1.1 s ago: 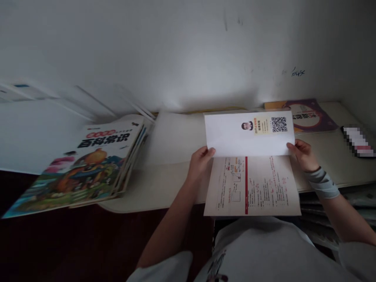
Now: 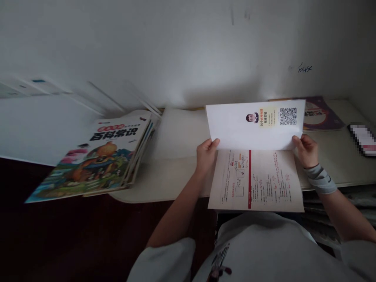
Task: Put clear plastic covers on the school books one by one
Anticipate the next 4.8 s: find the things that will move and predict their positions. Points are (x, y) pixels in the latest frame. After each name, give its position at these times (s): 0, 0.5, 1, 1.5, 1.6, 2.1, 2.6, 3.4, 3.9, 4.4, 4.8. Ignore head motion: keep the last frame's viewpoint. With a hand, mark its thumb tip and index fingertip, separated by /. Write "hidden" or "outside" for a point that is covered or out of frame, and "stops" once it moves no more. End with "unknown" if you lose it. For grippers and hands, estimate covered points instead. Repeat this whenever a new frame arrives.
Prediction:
blue physics workbook: (256, 155) (255, 135) (256, 160) (255, 159) (254, 160) (258, 167) (259, 169) (259, 169) (259, 169) (257, 169) (247, 156)
clear plastic book cover: (256, 129) (255, 112) (256, 156) (255, 154) (255, 154) (257, 161) (260, 165) (259, 168) (259, 169) (257, 169) (247, 156)
left hand: (218, 140)/(213, 150) (220, 131)/(217, 136) (241, 137)/(244, 128) (238, 136)/(233, 128) (236, 134)/(232, 126) (239, 140)/(235, 142) (265, 181)/(260, 162) (264, 207)/(269, 211) (257, 199)/(260, 203) (256, 200)/(260, 207) (256, 173)/(258, 186)
right hand: (295, 137)/(295, 143) (289, 122)/(289, 126) (267, 140)/(266, 132) (270, 143)/(270, 134) (268, 142)/(268, 134) (257, 139)/(259, 141) (254, 143)/(252, 139) (244, 150)/(242, 141) (259, 196)/(252, 184) (260, 193)/(253, 181) (263, 172)/(263, 170)

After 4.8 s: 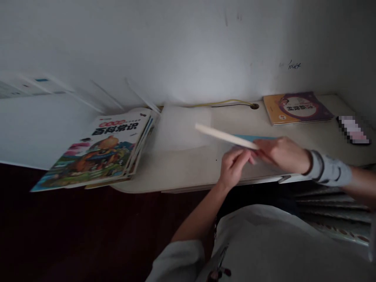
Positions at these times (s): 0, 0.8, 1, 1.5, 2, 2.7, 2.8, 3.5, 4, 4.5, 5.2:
blue physics workbook: (241, 141) (278, 149) (278, 149) (278, 147) (278, 146) (271, 138) (270, 145) (268, 148) (265, 149) stops
clear plastic book cover: (241, 141) (256, 151) (255, 151) (255, 150) (254, 150) (246, 147) (239, 149) (226, 156) (222, 155) (221, 154) (218, 154)
left hand: (249, 153)/(252, 167) (195, 128)/(191, 137) (189, 142)/(187, 142) (285, 184)/(280, 163) (283, 182)/(280, 164) (268, 177)/(267, 177) (255, 168)/(255, 162) (229, 156)/(220, 144) (243, 169)/(237, 151) (242, 168)/(237, 152) (225, 171)/(226, 160)
right hand: (256, 154)/(257, 155) (298, 139)/(294, 136) (297, 139)/(295, 132) (300, 136)/(296, 131) (308, 133)/(303, 127) (292, 119)/(288, 105) (271, 124)/(266, 106) (228, 151)/(234, 144) (226, 141)/(228, 141) (253, 192)/(240, 176) (247, 183)/(237, 176)

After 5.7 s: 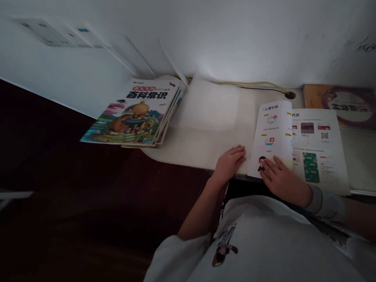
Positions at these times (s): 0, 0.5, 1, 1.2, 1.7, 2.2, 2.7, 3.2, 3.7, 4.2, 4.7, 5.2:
left hand: (244, 158)/(247, 154) (251, 159)/(248, 147) (254, 161)/(252, 148) (253, 161)/(251, 146) (250, 161)/(251, 145) (243, 158)/(247, 145) (235, 152)/(239, 141) (254, 170)/(253, 153) (271, 188)/(273, 171) (249, 176)/(255, 185) (254, 173)/(256, 183) (250, 173)/(256, 183)
right hand: (265, 180)/(261, 171) (261, 183)/(256, 175) (265, 111)/(269, 102) (263, 118)/(268, 113) (260, 113)/(262, 108) (260, 116)/(262, 113) (264, 124)/(262, 122) (260, 113)/(259, 109) (263, 112)/(262, 111) (266, 111)/(263, 111) (266, 106)/(263, 107) (262, 173)/(254, 164)

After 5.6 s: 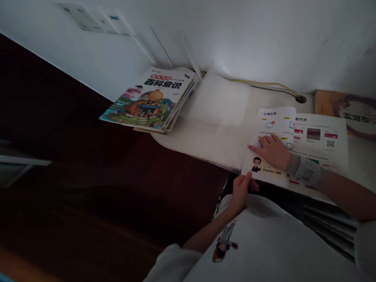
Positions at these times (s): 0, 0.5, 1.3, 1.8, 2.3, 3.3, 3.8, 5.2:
blue physics workbook: (293, 151) (294, 151) (294, 151) (295, 151) (293, 152) (286, 151) (283, 154) (281, 154)
clear plastic book cover: (244, 143) (245, 142) (241, 140) (242, 139) (242, 139) (240, 145) (237, 146) (236, 147)
left hand: (251, 172)/(254, 183) (252, 172)/(254, 183) (255, 171)/(256, 182) (253, 170)/(254, 184) (254, 173)/(256, 185) (247, 181)/(252, 182) (182, 140)/(177, 127) (283, 166)/(284, 150)
right hand: (259, 151)/(249, 147) (255, 144)/(252, 135) (246, 168)/(243, 157) (257, 183)/(250, 167) (254, 183)/(250, 164) (260, 129)/(262, 119) (271, 116)/(274, 107) (272, 118)/(275, 108)

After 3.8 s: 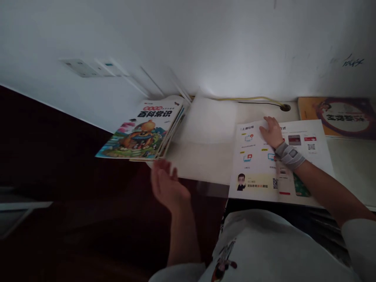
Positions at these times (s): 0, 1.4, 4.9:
blue physics workbook: (279, 161) (276, 163) (291, 165)
clear plastic book cover: (232, 161) (231, 162) (281, 164)
left hand: (173, 168)/(167, 155) (278, 175)/(277, 158) (274, 129)/(267, 130)
right hand: (260, 126)/(263, 117) (261, 129)/(263, 118) (308, 153)/(308, 149)

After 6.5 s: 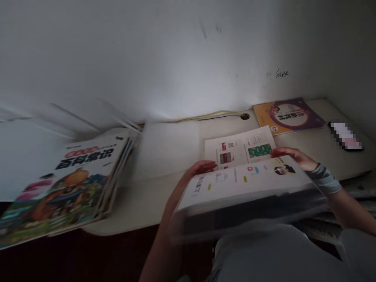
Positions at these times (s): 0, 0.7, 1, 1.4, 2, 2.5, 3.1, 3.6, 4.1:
blue physics workbook: (245, 174) (243, 163) (246, 164) (247, 159) (238, 155) (237, 156) (242, 159) stops
clear plastic book cover: (247, 205) (237, 181) (241, 180) (241, 159) (235, 149) (235, 151) (240, 154) stops
left hand: (209, 177)/(211, 165) (274, 198)/(283, 183) (274, 192)/(283, 178) (262, 138)/(264, 135) (273, 151)/(268, 128) (280, 164)/(279, 140) (233, 154)/(224, 137) (235, 155)/(229, 141) (207, 137)/(208, 139)
right hand: (282, 165)/(272, 156) (284, 163)/(273, 156) (285, 156)/(276, 156) unknown

